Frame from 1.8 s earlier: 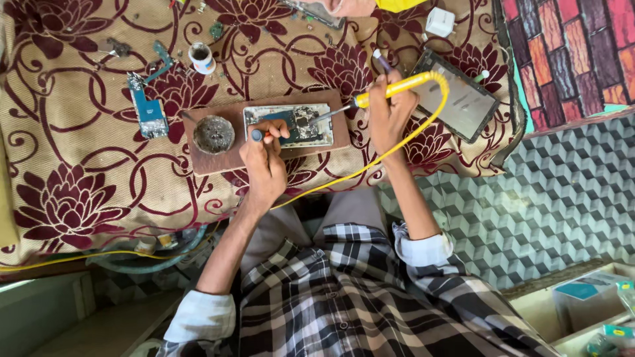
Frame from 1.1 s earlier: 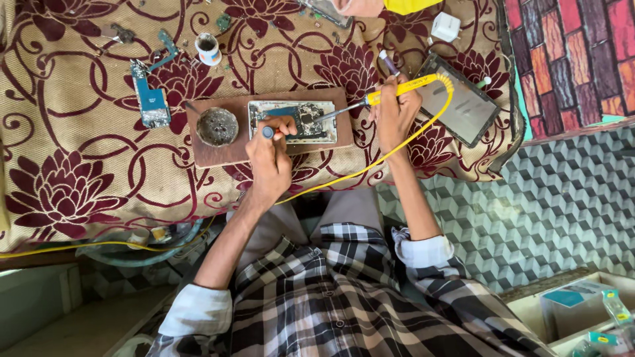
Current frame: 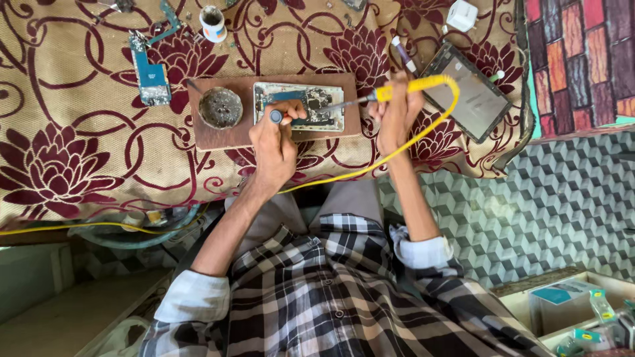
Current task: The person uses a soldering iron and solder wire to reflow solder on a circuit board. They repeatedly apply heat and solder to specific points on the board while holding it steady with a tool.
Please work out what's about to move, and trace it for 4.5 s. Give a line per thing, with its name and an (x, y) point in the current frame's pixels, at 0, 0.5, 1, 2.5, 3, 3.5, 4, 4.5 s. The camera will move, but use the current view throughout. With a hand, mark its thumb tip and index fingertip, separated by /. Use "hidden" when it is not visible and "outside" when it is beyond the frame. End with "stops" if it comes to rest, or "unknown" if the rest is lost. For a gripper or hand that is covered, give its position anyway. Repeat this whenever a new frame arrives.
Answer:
yellow soldering iron: (386, 93) (388, 130) (378, 131) (375, 132) (377, 129) stops
orange screwdriver with blue-grey cap: (279, 117) (277, 117) (250, 127) (257, 132) stops
left hand: (282, 119)/(293, 112) (277, 116)/(287, 104) (255, 122)/(261, 119) (260, 128)/(265, 127) (263, 128)/(268, 121) (265, 125)/(273, 126) stops
right hand: (405, 74)/(390, 87) (417, 132)/(397, 123) (395, 124)/(388, 126) (391, 122)/(389, 127) (393, 123)/(389, 127) (393, 122)/(389, 127) (399, 123)/(395, 128) (397, 123)/(394, 130)

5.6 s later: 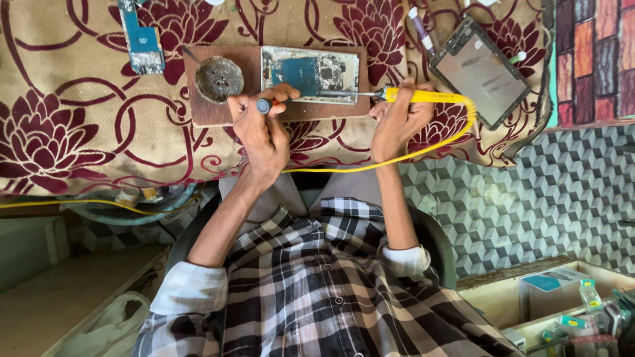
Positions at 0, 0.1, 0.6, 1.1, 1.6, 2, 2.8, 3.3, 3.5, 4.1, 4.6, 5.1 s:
yellow soldering iron: (391, 94) (390, 95) (399, 106) (390, 104) (388, 105) (388, 108) (389, 107) (387, 108) (389, 110) (389, 105) (392, 108) (396, 105)
right hand: (408, 82)/(404, 98) (408, 80)/(401, 95) (420, 99)/(413, 103) (407, 96)/(401, 106) (408, 94)/(401, 105) (409, 96)/(402, 106) (409, 99)/(403, 106) (407, 97)/(400, 107) (409, 98)/(401, 107) (409, 95)/(401, 106) (412, 99)/(407, 107) (415, 97)/(409, 105)

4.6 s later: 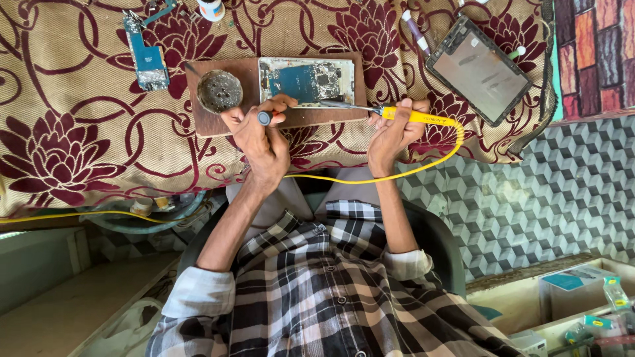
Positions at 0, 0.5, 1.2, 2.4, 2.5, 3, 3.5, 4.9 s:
yellow soldering iron: (388, 113) (391, 110) (387, 82) (406, 96) (408, 96) (397, 109) (391, 110) (398, 91)
orange screwdriver with blue-grey cap: (270, 116) (270, 117) (272, 118) (268, 83) (277, 69) (289, 78) stops
left hand: (266, 118)/(281, 113) (266, 118)/(281, 117) (266, 118)/(281, 109) (274, 84)/(282, 83) (283, 74)/(293, 72) (285, 87)/(298, 76) (284, 85)/(297, 77) (287, 79)/(299, 77)
right hand: (407, 103)/(403, 111) (410, 101)/(405, 108) (391, 62)/(394, 79) (428, 85)/(406, 85) (430, 88)/(406, 93) (415, 97)/(404, 104) (408, 100)/(400, 109) (414, 74)/(404, 84)

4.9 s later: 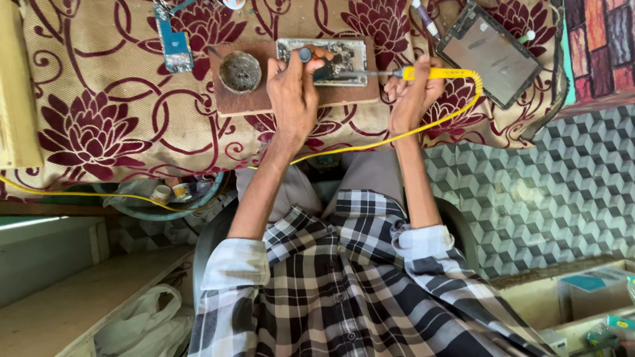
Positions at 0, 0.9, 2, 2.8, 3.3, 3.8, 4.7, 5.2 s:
right hand: (423, 57)/(414, 67) (419, 69)/(411, 79) (417, 68)/(408, 78) (422, 74)/(414, 80) (419, 71)/(413, 80) stops

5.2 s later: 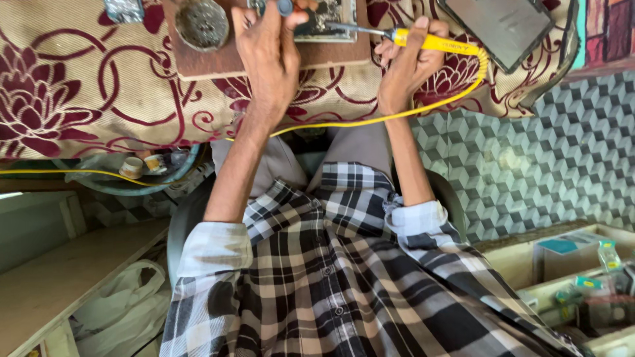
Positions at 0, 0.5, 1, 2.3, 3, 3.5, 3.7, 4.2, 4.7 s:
yellow soldering iron: (400, 37) (354, 4) (401, 3) (397, 19) (402, 17) (409, 44) (407, 41) (401, 48) (402, 44)
orange screwdriver with blue-grey cap: (290, 8) (288, 6) (287, 6) (294, 26) (295, 28) (291, 25) (292, 23) (295, 26) (296, 27)
left hand: (288, 11)/outside (289, 9)/outside (285, 11)/(297, 7) (291, 21)/(303, 19) (293, 20)/(302, 19) (290, 18)/(303, 22) (292, 19)/(302, 23) (291, 22)/(302, 27) (291, 23)/(304, 19)
right hand: (422, 22)/(413, 34) outside outside outside/(411, 9) outside/(411, 8) (431, 26)/(418, 34) (430, 25)/(416, 37) (422, 30)/(413, 43) (421, 30)/(410, 42)

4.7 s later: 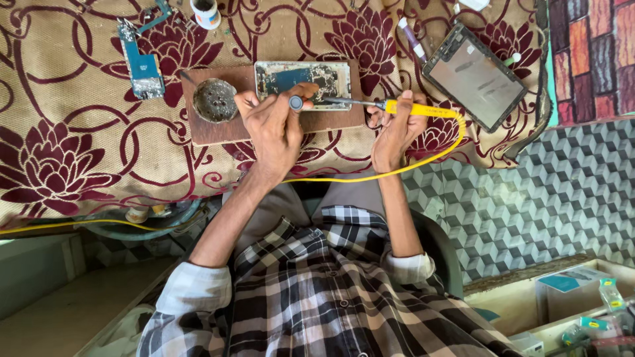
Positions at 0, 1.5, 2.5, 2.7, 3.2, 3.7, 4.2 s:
yellow soldering iron: (391, 106) (389, 107) (396, 112) (394, 109) (389, 109) (388, 109) (389, 67)
right hand: (407, 95)/(398, 103) (406, 96)/(397, 105) (414, 101)/(404, 107) (412, 101)/(402, 107) (406, 100)/(398, 107) (402, 99)/(398, 106) (399, 41)/(401, 59)

